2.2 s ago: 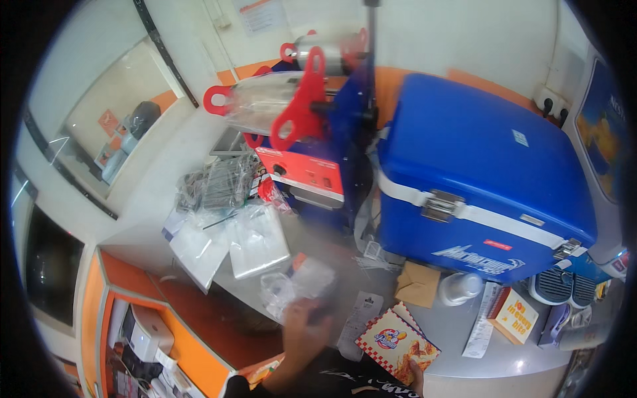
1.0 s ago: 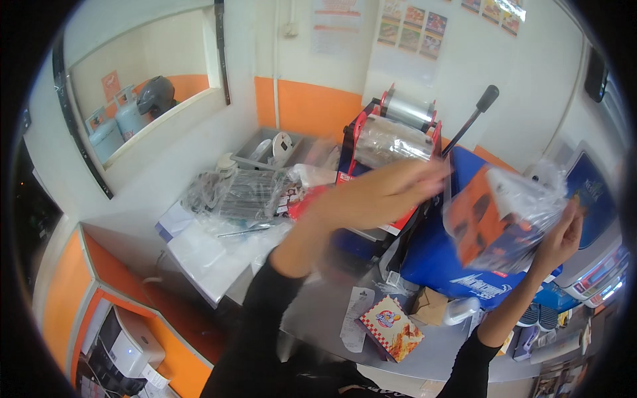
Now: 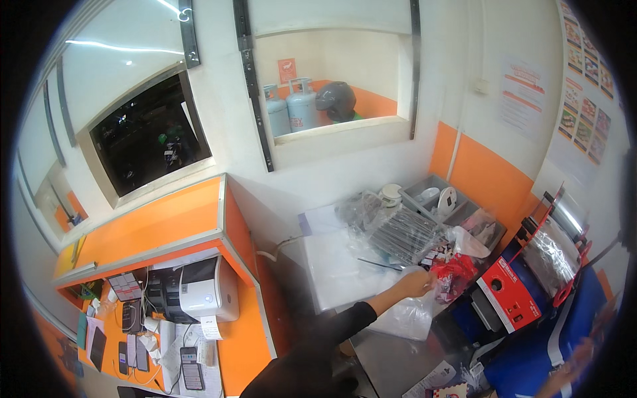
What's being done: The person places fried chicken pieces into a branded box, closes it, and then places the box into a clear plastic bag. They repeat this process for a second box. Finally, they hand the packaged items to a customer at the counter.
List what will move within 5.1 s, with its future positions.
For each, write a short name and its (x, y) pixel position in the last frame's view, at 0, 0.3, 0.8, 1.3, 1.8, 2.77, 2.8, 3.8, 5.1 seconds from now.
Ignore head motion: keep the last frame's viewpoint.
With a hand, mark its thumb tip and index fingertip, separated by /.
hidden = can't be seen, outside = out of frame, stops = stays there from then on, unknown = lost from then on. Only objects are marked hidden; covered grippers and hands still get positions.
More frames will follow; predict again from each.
clear plastic bag: (408, 303) (457, 289) (424, 328) (392, 332) (367, 363) (448, 362) (446, 358) (413, 358) (412, 350)
left hand: (431, 287)/(431, 284) (460, 301)/(464, 295) (411, 275)/(411, 271) (363, 290)/(363, 287) (379, 368)/(379, 357) (389, 359)/(395, 345) (392, 356)/(396, 342) (390, 372)/(398, 361) (412, 283)/(417, 283)
right hand: (568, 343)/(576, 331) (457, 320)/(458, 309) (410, 352)/(394, 352) (406, 357)/(391, 342) (380, 359)/(385, 357) (427, 376)/(433, 365) (425, 373)/(431, 362) (413, 372)/(411, 355) (444, 261)/(451, 258)

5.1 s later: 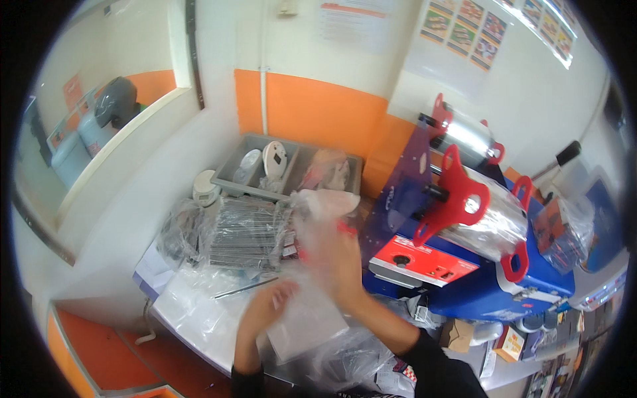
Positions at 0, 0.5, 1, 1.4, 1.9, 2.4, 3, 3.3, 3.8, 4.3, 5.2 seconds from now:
checkered fried chicken box: (406, 372) (406, 372) (425, 369) (431, 367) (365, 355) (349, 358) (346, 358) (336, 358) (337, 361) (329, 357) (341, 365)
clear plastic bag: (350, 362) (359, 359) (370, 359) (364, 349) (349, 359) (343, 359) (347, 363) (338, 361) (343, 363) (339, 361) (347, 368)
left hand: (291, 297)/(296, 291) (312, 186)/(312, 184) (326, 307)/(328, 285) (349, 368)/(350, 357) (319, 372)/(315, 353) (312, 374)/(305, 350) (327, 385)/(327, 356) (326, 390)/(323, 360) (362, 382)/(369, 361) (361, 365)/(365, 349) (369, 391)/(371, 373)
right hand: (313, 257)/(320, 249) (363, 386)/(364, 371) (433, 377)/(438, 377) (440, 377)/(442, 374) (381, 359)/(395, 336) (373, 360)/(372, 333) (363, 350)/(358, 333) (355, 347)/(358, 338) (423, 343)/(430, 339) (377, 356)/(381, 353) (435, 364)/(438, 357)

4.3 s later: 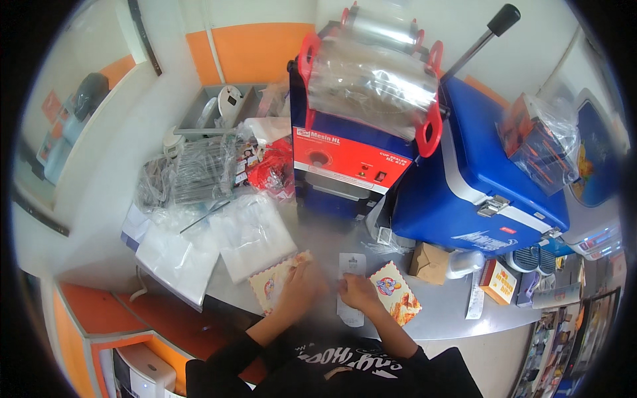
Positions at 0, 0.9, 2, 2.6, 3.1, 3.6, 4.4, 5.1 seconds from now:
checkered fried chicken box: (394, 294) (390, 295) (411, 305) (302, 284) (282, 294) stops
clear plastic bag: (289, 285) (289, 289) (281, 294) (290, 302) (277, 306) (275, 308) (267, 307) (288, 297)
white paper receipt: (350, 289) (351, 298) (351, 298) (351, 298) (351, 298) (369, 286) (262, 304) (277, 295)
left hand: (319, 293)/(322, 274) (323, 320)/(325, 300) (267, 302)/(238, 292) (279, 310)/(277, 307) (301, 321)/(288, 296) (281, 317)/(242, 286) (314, 320)/(313, 306) (333, 302)/(330, 285)
right hand: (337, 283)/(344, 281) (397, 293)/(405, 287) (453, 314)/(437, 286) (338, 277)/(339, 261) (326, 280)/(333, 264) (364, 273)/(370, 265) (292, 293)/(285, 271) (368, 297)/(373, 300)

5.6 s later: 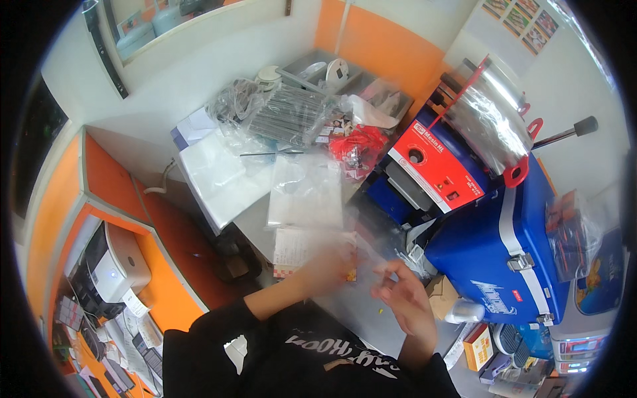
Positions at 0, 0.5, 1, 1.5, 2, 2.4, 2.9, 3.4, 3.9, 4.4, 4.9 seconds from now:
checkered fried chicken box: (315, 255) (315, 255) (315, 255) (315, 255) (315, 255) (315, 255) (315, 255) (315, 255) (304, 267) (354, 285) (347, 251)
clear plastic bag: (333, 257) (355, 271) (340, 262) (336, 257) (331, 257) (311, 233) (300, 235) (305, 226) (308, 263) (358, 281) (347, 247)
left hand: (346, 279)/(356, 264) (350, 278)/(355, 272) (347, 278)/(349, 267) (341, 280)/(349, 263) (312, 242)/(321, 213) (302, 255)/(296, 236) (295, 240)/(288, 206) (281, 240)/(278, 227) (314, 266)/(315, 254) (348, 281)/(359, 270) (355, 240)/(356, 231)
right hand: (379, 293)/(383, 276) (408, 276)/(407, 273) (376, 292)/(383, 287) (383, 262)/(386, 257) (310, 237)/(314, 215) (276, 247)/(279, 227) (308, 244)/(308, 230) (283, 224)/(290, 223) (382, 238)/(378, 219) (381, 267)/(381, 277) (389, 265)/(391, 259)

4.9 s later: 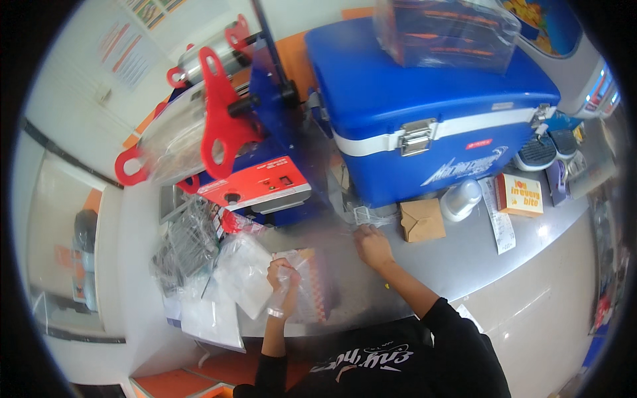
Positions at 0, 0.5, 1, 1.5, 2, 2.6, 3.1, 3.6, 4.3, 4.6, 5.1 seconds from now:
checkered fried chicken box: (304, 286) (303, 287) (297, 285) (297, 285) (297, 285) (297, 285) (296, 286) (302, 265) (305, 245) stops
clear plastic bag: (297, 287) (300, 286) (299, 282) (302, 284) (302, 283) (301, 284) (299, 282) (303, 260) (305, 239) stops
clear plastic bag: hidden hidden hidden hidden hidden hidden hidden (251, 262) (247, 274) (241, 267) (217, 278)
left hand: (296, 276)/(290, 269) (294, 281)/(294, 275) (298, 285)/(292, 280) (291, 275)/(290, 269) (290, 272)/(290, 267) (294, 277)/(294, 271) (267, 281)/(266, 261) (246, 259)/(245, 258) (222, 259)/(219, 257) (219, 266)/(217, 267) (178, 296)/(175, 293)
right hand: (360, 242)/(356, 236) (339, 279)/(341, 273) (299, 284)/(307, 278) (294, 277)/(295, 275) (297, 275)/(297, 270) (304, 268)/(302, 266) (317, 278)/(308, 269) (321, 252)/(310, 243) (285, 293)/(275, 277) (246, 286)/(246, 271) (237, 275)/(248, 251)

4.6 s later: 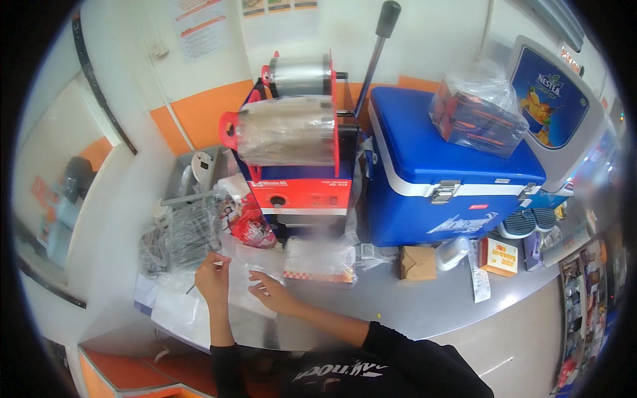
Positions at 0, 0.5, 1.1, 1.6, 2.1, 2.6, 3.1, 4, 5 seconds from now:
clear plastic bag: (249, 271) (224, 274) (285, 319) (297, 325) (341, 335) (349, 325) (383, 298) (365, 313) (363, 303)
left hand: (226, 263)/(225, 263) (186, 278)/(183, 274) (237, 318)/(239, 317) (263, 327)/(256, 322) (309, 323)/(315, 319) (318, 314)/(303, 302) (358, 330)/(344, 313) (274, 271)/(280, 265) (298, 302)/(309, 296)
right hand: (249, 290)/(249, 276) (241, 278)/(252, 259) (317, 314)/(313, 322) (321, 325)/(332, 316) (358, 323)/(367, 320) (385, 322)/(384, 311) (386, 320)/(381, 308) (378, 319)/(378, 308) (348, 311)/(347, 301)

